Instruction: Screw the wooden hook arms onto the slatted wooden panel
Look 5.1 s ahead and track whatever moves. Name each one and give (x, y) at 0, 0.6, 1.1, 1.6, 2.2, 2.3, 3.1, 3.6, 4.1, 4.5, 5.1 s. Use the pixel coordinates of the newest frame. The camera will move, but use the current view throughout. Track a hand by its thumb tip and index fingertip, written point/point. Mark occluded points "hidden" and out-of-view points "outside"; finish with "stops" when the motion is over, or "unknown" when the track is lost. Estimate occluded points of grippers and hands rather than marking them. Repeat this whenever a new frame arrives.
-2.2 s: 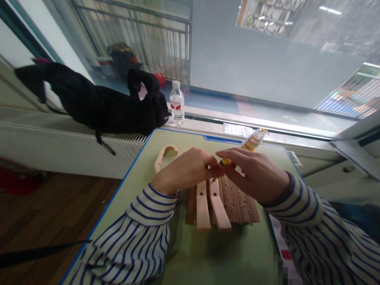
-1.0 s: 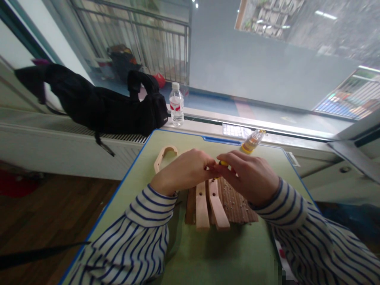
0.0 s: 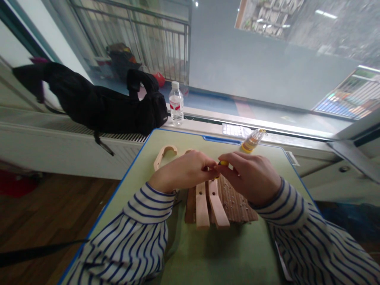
left hand: (217, 173)/(213, 180) (221, 174)/(217, 177) (221, 175)/(220, 177) (221, 174)/(218, 178) (223, 175)/(220, 176) (222, 175)/(220, 176) (222, 175)/(220, 178) (221, 174)/(217, 179) (222, 174)/(218, 177) stops
right hand: (220, 167)/(220, 164) (225, 170)/(218, 168) (225, 168)/(221, 167) (224, 167)/(223, 165) (227, 170)/(219, 164) (228, 171)/(219, 163) (227, 170)/(224, 166) (225, 170)/(227, 168) (223, 170)/(221, 161) (224, 171)/(221, 165) (221, 168)/(227, 165)

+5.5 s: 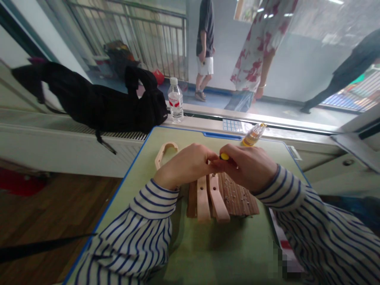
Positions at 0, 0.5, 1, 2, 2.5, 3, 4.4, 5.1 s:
yellow and black screwdriver: (224, 157) (222, 158) (223, 158) (220, 159) (221, 158) (219, 163) stops
left hand: (221, 167)/(218, 170) (220, 168)/(218, 170) (220, 167)/(217, 173) (220, 168)/(217, 171) (220, 168)/(216, 171) (199, 168)/(196, 167) (212, 186)/(197, 179) (213, 184)/(196, 178)
right hand: (218, 162)/(224, 159) (222, 163)/(216, 158) (221, 162)/(220, 158) (220, 164)/(214, 158) (221, 163)/(218, 159) (218, 164)/(217, 158) (218, 164)/(220, 160) (218, 163)/(220, 161)

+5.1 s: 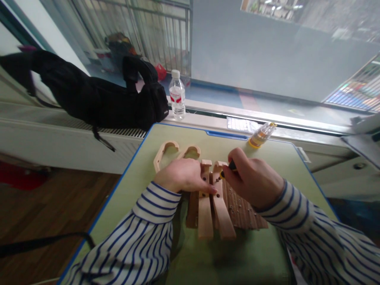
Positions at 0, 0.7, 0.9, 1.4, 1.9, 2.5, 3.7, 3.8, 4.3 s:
left hand: (219, 191)/(200, 182) (212, 177)/(220, 154) (215, 177)/(228, 163) (218, 167)/(225, 166) (222, 167)/(224, 167) (221, 167)/(225, 164) (204, 211)/(221, 194) stops
right hand: (226, 168)/(229, 165) (230, 175)/(229, 166) (229, 175)/(228, 167) (229, 175)/(230, 170) (231, 176)/(231, 169) (231, 175)/(230, 167) (230, 170)/(230, 167) (230, 169)/(230, 167) (225, 166)/(229, 169)

